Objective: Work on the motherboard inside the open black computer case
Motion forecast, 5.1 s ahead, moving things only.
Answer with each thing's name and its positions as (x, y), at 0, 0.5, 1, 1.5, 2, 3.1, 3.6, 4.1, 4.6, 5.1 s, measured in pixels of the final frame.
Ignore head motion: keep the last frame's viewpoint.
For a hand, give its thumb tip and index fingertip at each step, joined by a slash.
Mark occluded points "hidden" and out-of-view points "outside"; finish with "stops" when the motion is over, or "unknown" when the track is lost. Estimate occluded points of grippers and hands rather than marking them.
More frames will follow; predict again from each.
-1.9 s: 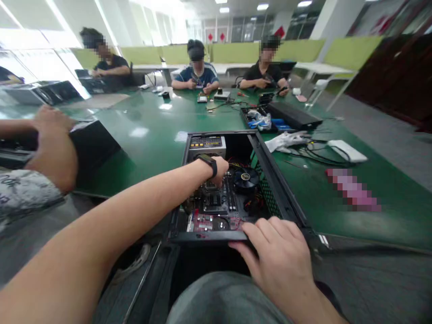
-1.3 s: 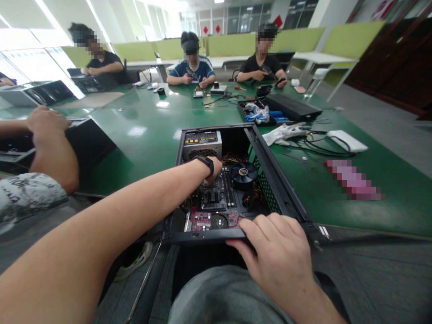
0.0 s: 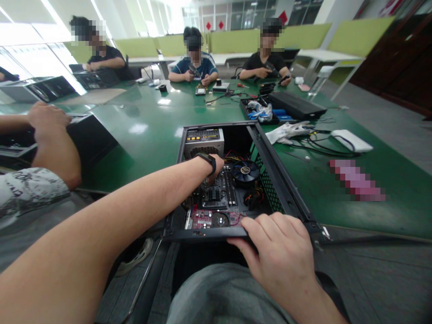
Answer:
open black computer case: (229, 184) (228, 184) (228, 184) (227, 184) (227, 184) (228, 185) (224, 147) (215, 119) (218, 153) (224, 178)
left hand: (207, 186)/(214, 174) (207, 186)/(215, 174) (207, 186)/(215, 174) (207, 186)/(214, 173) (208, 187)/(215, 175) (216, 185)/(217, 175) (212, 130)/(210, 126) (202, 119)/(199, 114) (209, 150)/(209, 145) (206, 180)/(209, 172)
right hand: (236, 234)/(243, 227) (236, 234)/(244, 226) (235, 234)/(243, 226) (235, 236)/(243, 227) (236, 236)/(243, 227) (236, 235)/(244, 230) (225, 163)/(234, 156) (219, 127)/(223, 119) (220, 178)/(229, 174) (228, 224)/(236, 220)

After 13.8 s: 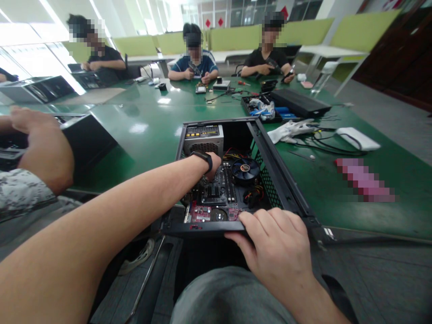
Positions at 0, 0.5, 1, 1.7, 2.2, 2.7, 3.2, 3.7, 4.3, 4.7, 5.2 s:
open black computer case: (228, 180) (228, 180) (228, 180) (226, 163) (219, 120) (219, 121) (222, 158) (228, 177) (227, 181) stops
left hand: (209, 182)/(213, 173) (209, 182)/(212, 174) (209, 182)/(211, 174) (215, 151)/(211, 146) (205, 119)/(200, 119) (201, 117)/(196, 117) (216, 152)/(213, 147) (212, 178)/(212, 170) (209, 182)/(211, 172) stops
right hand: (232, 230)/(242, 221) (232, 230)/(242, 222) (233, 230)/(241, 221) (232, 193)/(243, 188) (225, 127)/(230, 119) (221, 133)/(228, 124) (225, 186)/(235, 182) (232, 226)/(240, 222) (232, 231)/(241, 226) stops

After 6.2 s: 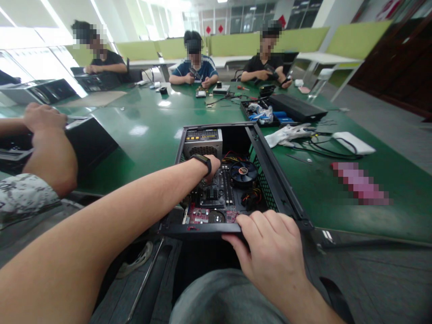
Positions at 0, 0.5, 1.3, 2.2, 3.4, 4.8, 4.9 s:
open black computer case: (226, 183) (226, 183) (228, 166) (217, 113) (233, 177) (234, 181) (234, 181)
left hand: (208, 185)/(212, 174) (209, 185)/(212, 175) (219, 151)/(215, 146) (202, 126)/(198, 123) (216, 179)/(218, 169) (209, 184)/(216, 173) (209, 184)/(216, 174)
right hand: (231, 231)/(238, 225) (231, 232)/(239, 226) (235, 191)/(244, 186) (223, 121)/(227, 114) (238, 223)/(245, 220) (238, 227)/(247, 224) (238, 227)/(247, 224)

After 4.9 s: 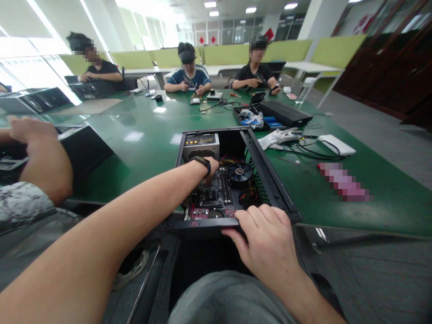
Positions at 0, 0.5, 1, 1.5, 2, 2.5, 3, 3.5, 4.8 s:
open black computer case: (225, 183) (225, 182) (225, 182) (225, 183) (225, 183) (224, 182) (220, 161) (212, 125) (223, 180)
left hand: (204, 187)/(210, 177) (205, 187)/(210, 177) (206, 186)/(211, 177) (207, 185)/(210, 176) (205, 187)/(211, 178) (211, 186)/(211, 177) (212, 148)/(210, 143) (200, 126)/(197, 123) (212, 181)/(213, 174)
right hand: (229, 226)/(238, 223) (229, 226)/(237, 223) (229, 226)/(237, 221) (229, 226)/(238, 223) (229, 227)/(238, 222) (229, 226)/(238, 222) (224, 182)/(233, 176) (217, 131)/(220, 124) (230, 219)/(237, 215)

